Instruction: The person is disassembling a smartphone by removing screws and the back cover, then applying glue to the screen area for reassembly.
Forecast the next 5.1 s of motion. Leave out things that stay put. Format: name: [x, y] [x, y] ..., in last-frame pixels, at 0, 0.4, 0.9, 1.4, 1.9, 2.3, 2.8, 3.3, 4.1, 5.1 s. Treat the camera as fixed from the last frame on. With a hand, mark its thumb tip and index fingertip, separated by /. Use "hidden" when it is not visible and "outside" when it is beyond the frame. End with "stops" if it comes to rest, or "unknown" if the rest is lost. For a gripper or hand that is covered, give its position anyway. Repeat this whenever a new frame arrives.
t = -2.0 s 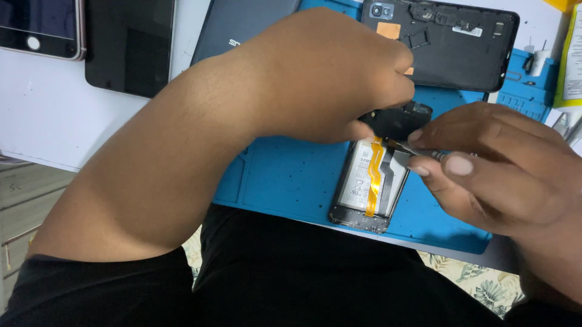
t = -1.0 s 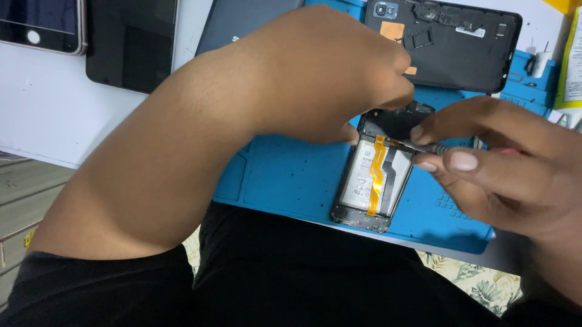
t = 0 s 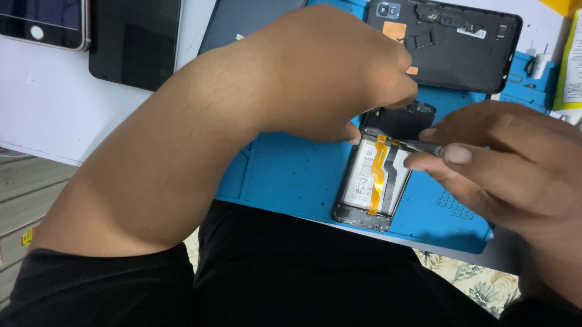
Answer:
silver precision screwdriver with red cap: [436, 151] [448, 150] [438, 152] [433, 157] [556, 83] [534, 56] [518, 65] [534, 79] [511, 121] [470, 145]
left hand: [349, 127]/[375, 100] [348, 133]/[388, 86] [348, 133]/[381, 87] [349, 126]/[365, 102] [349, 130]/[345, 105] [347, 132]/[344, 102] [350, 128]/[354, 99] [348, 128]/[352, 100] [350, 130]/[356, 96] [375, 149]/[399, 114]
right hand: [426, 179]/[447, 153] [439, 171]/[461, 136] [422, 181]/[444, 152] [432, 177]/[438, 167] [506, 88]/[502, 75] [487, 62]/outside [475, 69]/outside [491, 88]/[481, 68] [463, 128]/[569, 62] [455, 166]/[481, 136]

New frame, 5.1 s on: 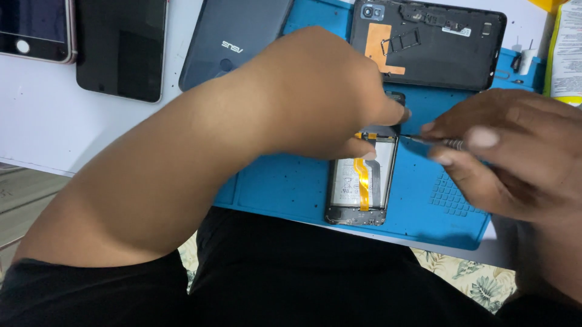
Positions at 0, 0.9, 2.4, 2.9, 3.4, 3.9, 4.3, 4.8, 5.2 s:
silver precision screwdriver with red cap: [455, 144] [441, 141] [488, 112] [529, 43] [484, 39] [470, 38] [477, 88] [447, 103] [435, 104]
small black plastic cover bracket: [430, 18] [430, 18] [430, 18] [430, 18] [436, 20] [425, 24] [411, 70] [385, 103] [388, 102]
left hand: [365, 150]/[387, 114] [361, 145]/[391, 113] [360, 132]/[367, 109] [357, 43]/[373, 33] [371, 32]/[374, 30] [363, 48]/[353, 39] [334, 111]/[331, 88] [347, 116]/[341, 94] [361, 87]/[338, 101]
right hand: [443, 164]/[463, 135] [429, 167]/[445, 134] [445, 127]/[534, 56] [475, 51]/[561, 2] [466, 36]/[470, 20] [462, 42]/[478, 31] [441, 91]/[457, 84] [417, 110]/[424, 99] [415, 112]/[423, 96]

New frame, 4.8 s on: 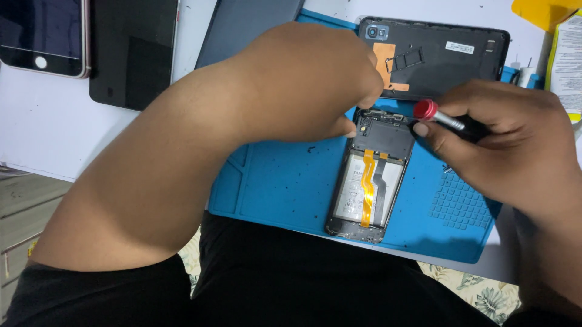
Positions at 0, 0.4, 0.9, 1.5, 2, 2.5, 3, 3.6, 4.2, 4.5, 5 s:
silver precision screwdriver with red cap: [446, 119] [434, 120] [435, 114] [429, 118] [423, 124] [407, 152] [561, 66] [505, 58] [500, 60] [503, 65] [503, 84]
small black plastic cover bracket: [386, 117] [388, 117] [389, 116] [385, 116] [381, 116] [382, 116] [400, 120] [394, 118] stops
left hand: [348, 129]/[342, 107] [362, 102]/[339, 115] [356, 95]/[339, 110] [353, 93]/[332, 114] [350, 92]/[333, 112] [344, 99]/[315, 116] [364, 117]/[345, 122] [361, 113]/[332, 120] [362, 114]/[335, 119] [361, 115]/[340, 116] [361, 119]/[332, 121]
right hand: [417, 125]/[423, 114] [414, 126]/[422, 112] [417, 117]/[421, 110] [416, 124]/[414, 110] [412, 129]/[408, 114] [416, 161]/[406, 124] [520, 76]/[478, 77] [467, 65]/outside [461, 64]/[560, 9] [467, 63]/[492, 49] [468, 89]/[452, 86]

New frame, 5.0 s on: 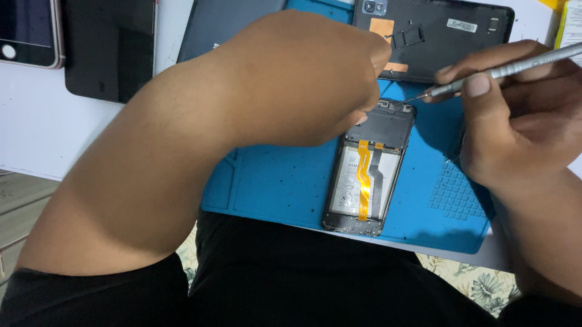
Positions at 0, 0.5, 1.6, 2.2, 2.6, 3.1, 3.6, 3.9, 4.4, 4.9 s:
silver precision screwdriver with red cap: [509, 68] [485, 74] [436, 108] [447, 100] [439, 110] [443, 101] [514, 44] [485, 42] [493, 41] [521, 29]
small black plastic cover bracket: [390, 106] [387, 107] [384, 105] [385, 102] [380, 102] [377, 103] [384, 104] stops
left hand: [357, 108]/[328, 111] [359, 104]/[332, 106] [351, 105]/[345, 97] [354, 103]/[337, 107] [334, 98]/[331, 111] [336, 103]/[318, 125] [335, 103]/[350, 102] [323, 96]/[315, 106] [331, 103]/[318, 108] [395, 88]/[378, 61]
right hand: [471, 74]/[453, 71] [449, 83]/[484, 65] [414, 128]/[448, 69] [423, 109]/[471, 60] [393, 122]/[447, 88] [412, 112]/[457, 59] [462, 57]/outside [440, 58]/outside [446, 54]/[533, 7] [493, 24]/[458, 30]

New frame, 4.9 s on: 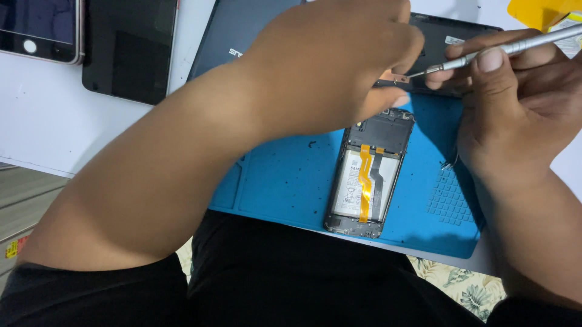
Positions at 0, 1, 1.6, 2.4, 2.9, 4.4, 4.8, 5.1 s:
silver precision screwdriver with red cap: [511, 48] outside [535, 48] [511, 59] [527, 78] [514, 95] [512, 113] [512, 116]
left hand: [398, 97]/[383, 71] [357, 54]/[366, 26] [353, 68]/[358, 45] [344, 18]/[364, 13] [380, 70]/[384, 65] [375, 81]/[379, 80] [372, 83]/[379, 78] [364, 102]/[380, 85]
right hand: [488, 43]/[455, 47] outside [506, 46]/[483, 42] [477, 58]/[471, 50] [500, 74]/[478, 76] [485, 95]/[462, 94] [470, 114]/[461, 100] [467, 118]/[459, 103]

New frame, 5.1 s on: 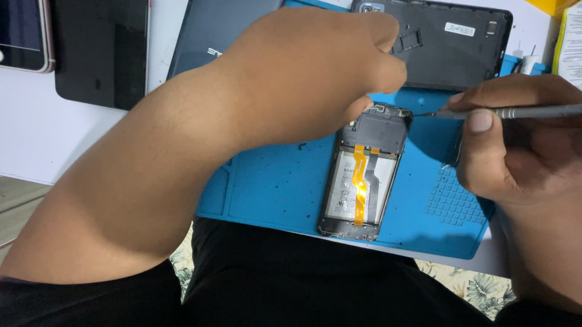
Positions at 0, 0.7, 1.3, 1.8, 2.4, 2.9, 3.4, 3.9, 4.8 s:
silver precision screwdriver with red cap: [518, 113] [480, 129] [480, 123] [469, 122] [479, 117] [465, 120] [473, 113] [501, 88] [532, 33]
left hand: [356, 99]/[374, 81] [349, 88]/[331, 109] [346, 89]/[336, 113] [359, 93]/[339, 106] [334, 91]/[330, 117] [349, 98]/[334, 115] [354, 96]/[326, 117] [343, 97]/[333, 111] [366, 42]/[369, 32]
right hand: [468, 116]/[460, 98] [444, 134]/[498, 113] [453, 141]/[496, 89] [428, 138]/[471, 96] [426, 130]/[475, 84] [434, 132]/[456, 95] [421, 128]/[471, 85] [452, 103]/[550, 32] [505, 31]/outside

